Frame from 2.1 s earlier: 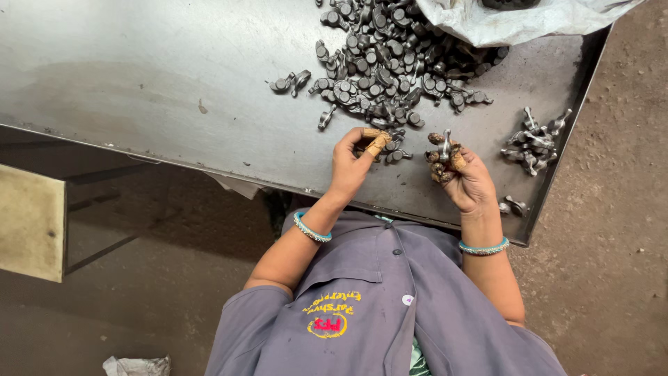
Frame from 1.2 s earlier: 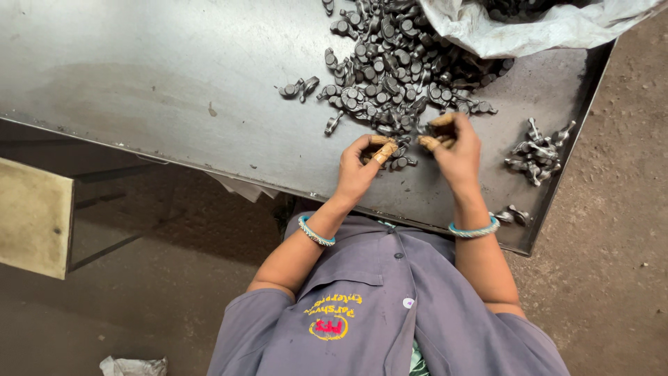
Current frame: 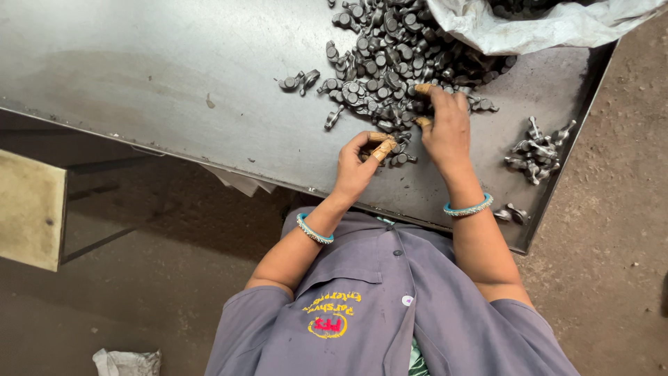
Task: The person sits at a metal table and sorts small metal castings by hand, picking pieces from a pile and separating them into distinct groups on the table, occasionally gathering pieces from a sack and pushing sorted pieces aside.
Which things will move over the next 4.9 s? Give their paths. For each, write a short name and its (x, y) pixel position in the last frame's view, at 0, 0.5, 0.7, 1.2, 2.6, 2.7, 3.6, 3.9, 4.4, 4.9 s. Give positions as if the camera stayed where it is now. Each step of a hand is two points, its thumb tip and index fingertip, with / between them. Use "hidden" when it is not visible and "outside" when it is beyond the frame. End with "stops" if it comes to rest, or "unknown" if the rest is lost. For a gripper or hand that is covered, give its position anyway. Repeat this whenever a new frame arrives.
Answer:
small metal casting: (420, 107) (435, 143) (436, 146) hidden hidden hidden hidden hidden hidden hidden
small metal casting: hidden hidden hidden hidden hidden hidden hidden hidden (386, 124) (407, 136)
left hand: (383, 149)/(387, 141) (390, 147)/(393, 139) (393, 146)/(393, 135) (398, 118)/(405, 109) (377, 139)/(374, 130) (377, 136)/(373, 127) (397, 143)/(398, 140) (393, 139)/(396, 138) (358, 125)/(362, 119) (394, 154)/(388, 130)
right hand: (429, 120)/(426, 87) (443, 147)/(441, 129) (451, 150)/(437, 135) (498, 116)/(507, 89) (480, 104)/(482, 96) (427, 124)/(441, 110) (423, 136)/(421, 141) (420, 137)/(420, 136) (389, 136)/(390, 121) (419, 141)/(428, 110)

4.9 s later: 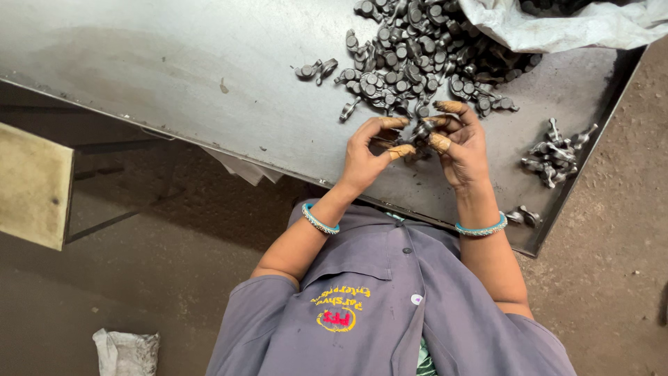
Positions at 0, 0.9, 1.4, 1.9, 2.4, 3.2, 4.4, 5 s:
small metal casting: (421, 132) (493, 65) hidden hidden hidden hidden hidden hidden
small metal casting: hidden (412, 145) (418, 138) (432, 148) (429, 148) hidden hidden hidden
left hand: (406, 149)/(402, 125) (391, 128)/(387, 125) (397, 132)/(389, 119) (416, 159)/(410, 148) (414, 146)/(413, 142) (404, 133)/(397, 122) (365, 124)/(358, 81) (396, 147)/(388, 114)
right hand: (433, 138)/(443, 106) (501, 103)/(513, 84) (408, 141)/(420, 131) (452, 147)/(457, 126) (437, 140)/(439, 134) (420, 153)/(427, 144) (402, 115)/(415, 94) (435, 139)/(450, 122)

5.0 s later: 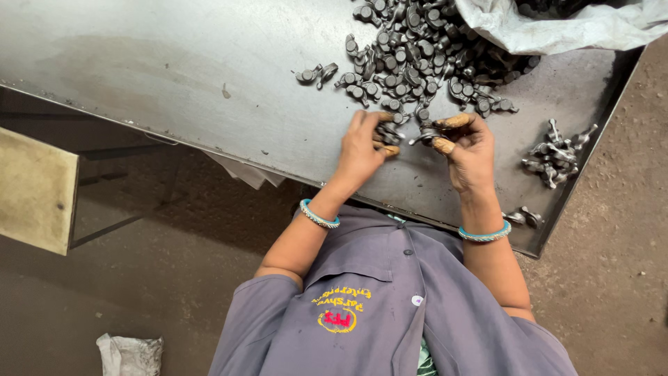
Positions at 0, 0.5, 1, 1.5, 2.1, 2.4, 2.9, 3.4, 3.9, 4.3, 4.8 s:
small metal casting: (426, 136) (424, 148) (468, 106) hidden hidden hidden hidden hidden hidden hidden hidden
small metal casting: hidden hidden (405, 134) (405, 135) (419, 147) (484, 79) hidden hidden hidden hidden hidden
small metal casting: hidden hidden (408, 148) (408, 148) (408, 148) (408, 148) (414, 148) (431, 148) hidden hidden hidden
small metal casting: (422, 114) (422, 114) (422, 114) (422, 114) (422, 114) (422, 114) (422, 114) (422, 114) (422, 114) (431, 123) (453, 139)
left hand: (396, 149)/(388, 116) (410, 154)/(411, 137) (391, 149)/(384, 134) (389, 141)/(391, 123) (401, 154)/(406, 138) (395, 147)/(398, 131) (383, 135)/(386, 119) (382, 136)/(385, 119) (389, 138)/(391, 98) (391, 139)/(392, 103) (392, 138)/(392, 103)
right hand: (436, 141)/(451, 124) (444, 142)/(439, 135) (470, 118)/(479, 108) (415, 144)/(420, 135) (441, 136)/(431, 136) (478, 108)/(483, 101) (407, 157)/(424, 136) (446, 148)/(434, 139) (427, 120)/(445, 98) (420, 125)/(434, 116) (463, 129)/(451, 118)

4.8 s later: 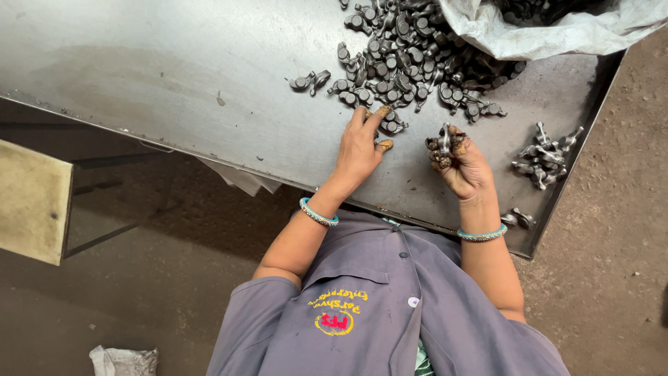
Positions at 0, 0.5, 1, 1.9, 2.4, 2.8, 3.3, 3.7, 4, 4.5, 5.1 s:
small metal casting: (394, 117) (394, 117) (402, 132) (440, 150) hidden hidden hidden hidden hidden hidden hidden
small metal casting: (390, 126) (390, 126) (390, 126) (390, 126) (396, 140) (423, 140) (422, 145) (425, 151) (451, 125) hidden hidden
small metal casting: hidden hidden hidden hidden hidden hidden hidden hidden (423, 128) (431, 130) (429, 153)
left hand: (386, 143)/(385, 109) (388, 145)/(387, 111) (390, 152)/(393, 117) (386, 148)/(380, 119) (350, 122)/(332, 78) (393, 152)/(385, 113) (411, 156)/(402, 130) (406, 153)/(402, 127) (393, 140)/(384, 118) (385, 141)/(383, 118) (382, 142)/(384, 118)
right hand: (455, 133)/(443, 123) (445, 119)/(456, 94) (419, 144)/(422, 136) (431, 135)/(440, 127) (395, 147)/(398, 136) (437, 142)/(451, 125) (438, 144)/(439, 131) (429, 149)/(427, 142) (457, 128)/(464, 115) (431, 135)/(441, 116) (432, 151)/(431, 137)

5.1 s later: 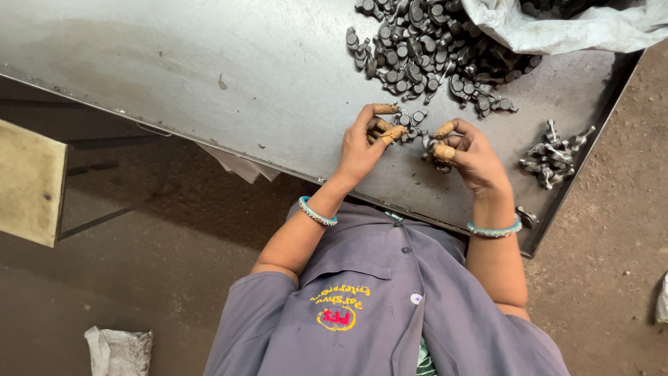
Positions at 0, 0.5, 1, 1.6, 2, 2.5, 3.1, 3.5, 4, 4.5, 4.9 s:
small metal casting: (416, 118) (418, 118) (437, 129) (478, 96) hidden hidden hidden hidden hidden hidden hidden
small metal casting: hidden hidden (408, 137) (408, 137) (408, 137) (402, 138) (432, 147) (428, 146) (430, 149) (436, 160) hidden
left hand: (386, 134)/(390, 110) (388, 130)/(387, 108) (389, 128)/(388, 107) (381, 122)/(379, 102) (383, 124)/(385, 103) (378, 136)/(381, 112) (421, 166)/(412, 131) (417, 161)/(408, 130) (409, 149)/(411, 128) (396, 138)/(396, 124) (400, 139)/(388, 116)
right hand: (437, 145)/(437, 130) (425, 125)/(422, 107) (443, 131)/(443, 115) (486, 105)/(487, 92) (454, 150)/(453, 133) (405, 146)/(414, 127) (445, 156)/(452, 131) (443, 154)/(445, 132) (443, 151)/(436, 137) (438, 152)/(436, 146) (429, 134)/(408, 104)

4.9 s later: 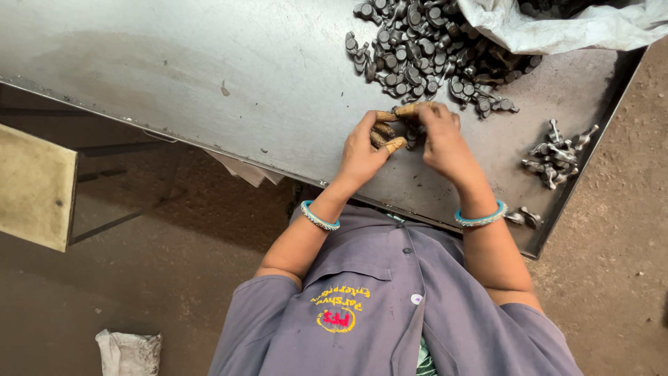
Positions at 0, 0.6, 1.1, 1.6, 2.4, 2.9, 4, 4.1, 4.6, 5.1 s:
small metal casting: hidden (440, 145) (472, 148) hidden hidden hidden hidden hidden hidden hidden
small metal casting: hidden (421, 135) (421, 135) (421, 135) (444, 140) hidden hidden hidden hidden hidden
handful of metal castings: hidden hidden hidden hidden hidden (390, 76) (405, 111) stops
small metal casting: hidden hidden hidden hidden hidden hidden (454, 152) (496, 100) hidden hidden
small metal casting: hidden hidden hidden hidden hidden hidden (432, 124) (432, 124) (433, 151) (443, 156)
left hand: (402, 141)/(389, 118) (405, 146)/(403, 118) (405, 143)/(401, 116) (395, 139)/(392, 114) (393, 118)/(385, 89) (380, 93)/(374, 34) (417, 183)/(409, 153) (414, 184)/(406, 156) (413, 171)/(405, 147) (432, 149)/(437, 135)
right hand: (431, 136)/(409, 106) (440, 146)/(458, 129) (482, 139)/(466, 136) (469, 112)/(488, 86) (448, 124)/(444, 122) (409, 105)/(409, 72) (456, 152)/(451, 137) (509, 117)/(522, 86) (433, 159)/(444, 144) (456, 146)/(444, 144)

